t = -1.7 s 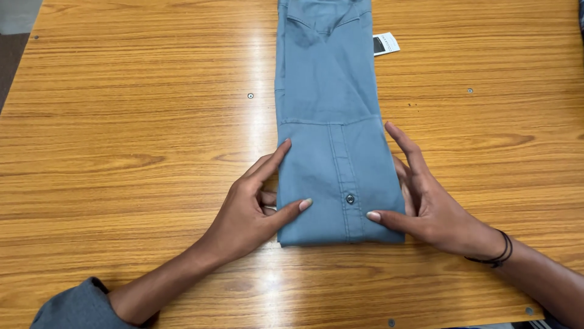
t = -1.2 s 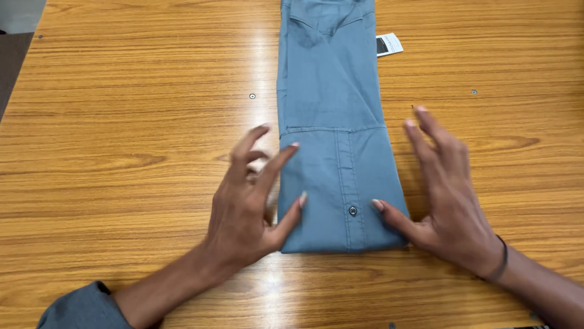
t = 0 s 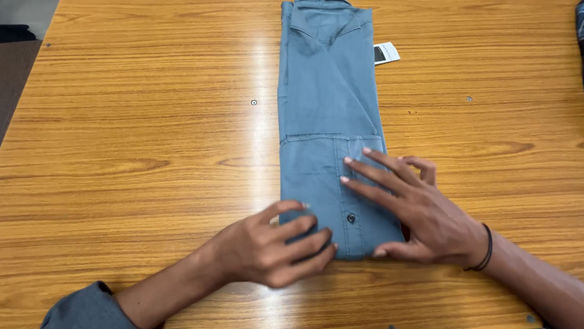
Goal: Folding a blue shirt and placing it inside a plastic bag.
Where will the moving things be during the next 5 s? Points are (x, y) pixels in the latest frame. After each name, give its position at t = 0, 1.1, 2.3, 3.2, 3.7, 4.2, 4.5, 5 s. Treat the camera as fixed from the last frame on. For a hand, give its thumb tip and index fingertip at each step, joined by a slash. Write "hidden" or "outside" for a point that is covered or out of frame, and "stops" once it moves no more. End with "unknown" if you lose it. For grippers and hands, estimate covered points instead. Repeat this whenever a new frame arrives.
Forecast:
blue button-up shirt: (332, 135) (325, 158) (333, 204) (333, 189) (343, 174) (331, 158) (330, 158) (335, 176)
left hand: (325, 258)/(334, 247) (317, 68)/(306, 74) (309, 255)/(323, 191) (285, 286)/(323, 212) (276, 207)/(305, 179) (275, 169)/(282, 154) (274, 183)/(282, 168) (268, 149)/(251, 151)
right hand: (372, 252)/(351, 176) (373, 196)/(362, 183) (360, 205)/(356, 142) (359, 196)/(376, 134) (367, 181)/(389, 126) (365, 232)/(361, 162) (394, 199)/(359, 182) (393, 169)/(391, 164)

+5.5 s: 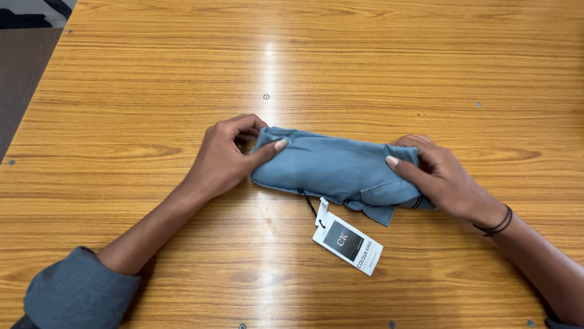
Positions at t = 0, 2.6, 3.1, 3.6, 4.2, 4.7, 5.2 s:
blue button-up shirt: (339, 170) (346, 154) (347, 151) (351, 154) (426, 72) (385, 118) (506, 75)
clear plastic bag: hidden hidden hidden hidden (246, 123) (299, 181) (269, 112)
right hand: (393, 162)/(389, 160) (392, 176)/(356, 156) (392, 175)/(355, 155) (395, 176)/(360, 154) (451, 116)/(460, 88) (435, 135)/(431, 114) (520, 116)/(522, 98)

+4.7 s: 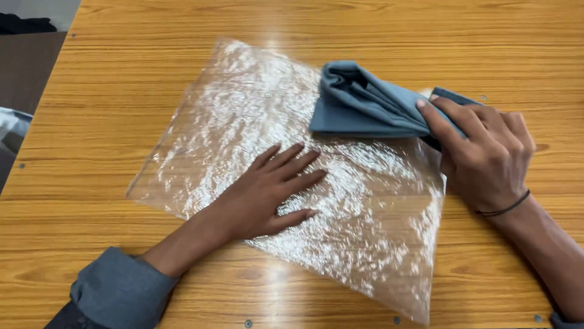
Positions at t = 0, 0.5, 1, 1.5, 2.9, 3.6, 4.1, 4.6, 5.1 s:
blue button-up shirt: (388, 108) (513, 62) (480, 69) (432, 74) (410, 82) (428, 82) (437, 92) (397, 94) (345, 139)
clear plastic bag: (301, 174) (269, 106) (255, 67) (214, 67) (274, 71) (229, 77) (237, 99) (243, 104) (245, 102)
left hand: (312, 213)/(322, 170) (226, 119)/(202, 115) (268, 158)/(266, 134) (258, 145)/(262, 129) (211, 127)/(202, 104) (278, 166)/(272, 132) (305, 191)/(303, 150) (294, 165)/(287, 129) (286, 171)/(289, 153)
right hand: (439, 125)/(435, 103) (528, 104)/(529, 85) (506, 102)/(508, 85) (468, 115)/(480, 87) (458, 127)/(465, 98) (475, 133)/(486, 112) (475, 153)/(488, 131) (448, 141)/(455, 119) (422, 167)/(423, 139)

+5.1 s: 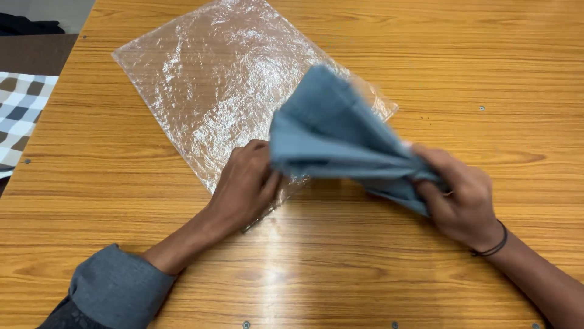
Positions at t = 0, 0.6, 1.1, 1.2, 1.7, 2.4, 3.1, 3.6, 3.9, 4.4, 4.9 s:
blue button-up shirt: (345, 142) (362, 137) (289, 121) (282, 139) (306, 115) (326, 82) (334, 70) (334, 70) (334, 70) (330, 89) (334, 98)
clear plastic bag: (248, 102) (240, 90) (240, 119) (258, 123) (321, 132) (345, 123) (341, 124) (341, 124) (325, 112) (317, 99) (325, 105)
left hand: (287, 173)/(290, 155) (298, 176)/(322, 154) (392, 316)/(426, 310) (392, 317)/(425, 313) (383, 308)/(419, 296) (360, 268)/(358, 234) (302, 192)/(309, 184) (271, 167)/(284, 151) (271, 155)/(271, 151) (246, 121)/(249, 128) (255, 133)/(225, 102)
right hand: (421, 171)/(422, 142) (407, 170)/(405, 142) (361, 187)/(370, 141) (349, 179)/(354, 135) (344, 162)/(346, 120) (334, 161)/(334, 119) (410, 206)/(403, 185) (447, 158)/(409, 143) (447, 172)/(416, 153) (452, 140)/(440, 142) (421, 157)/(438, 123)

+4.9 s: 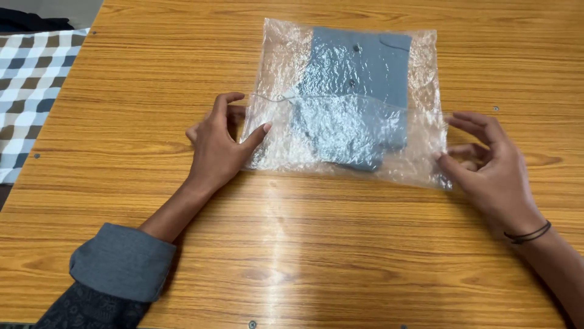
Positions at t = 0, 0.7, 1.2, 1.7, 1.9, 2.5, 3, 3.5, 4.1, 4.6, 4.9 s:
blue button-up shirt: (352, 97) (369, 96) (352, 193) (348, 172) (349, 172) (348, 174) (328, 204) (327, 206) (336, 169) stops
clear plastic bag: (349, 102) (363, 99) (337, 186) (335, 165) (337, 162) (339, 163) (328, 193) (327, 193) (345, 180) stops
left hand: (270, 132)/(241, 101) (268, 137)/(267, 119) (247, 110)/(243, 121) (325, 223)/(344, 163) (328, 232)/(345, 170) (325, 233)/(345, 171) (302, 218)/(325, 161) (303, 216)/(323, 159) (289, 165)/(285, 119) (297, 174)/(297, 130) (297, 175)/(297, 131)
right hand: (438, 158)/(456, 124) (437, 158)/(448, 121) (436, 137)/(431, 140) (378, 235)/(362, 173) (373, 241)/(357, 179) (373, 241)/(357, 178) (407, 194)/(405, 137) (404, 193)/(396, 141) (432, 185)/(427, 161) (402, 194)/(401, 136) (401, 194)/(401, 137)

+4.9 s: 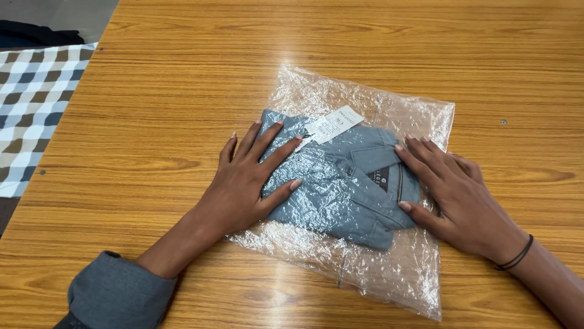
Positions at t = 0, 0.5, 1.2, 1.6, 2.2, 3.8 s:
left hand: (298, 186)/(298, 141) (297, 186)/(297, 141) (297, 186)/(297, 140) (297, 187)/(297, 141) (292, 176)/(290, 128) unknown
right hand: (403, 205)/(402, 147) (402, 206)/(401, 147) (402, 205)/(400, 147) (402, 204)/(401, 148) (422, 194)/(418, 137) (420, 209)/(412, 150)

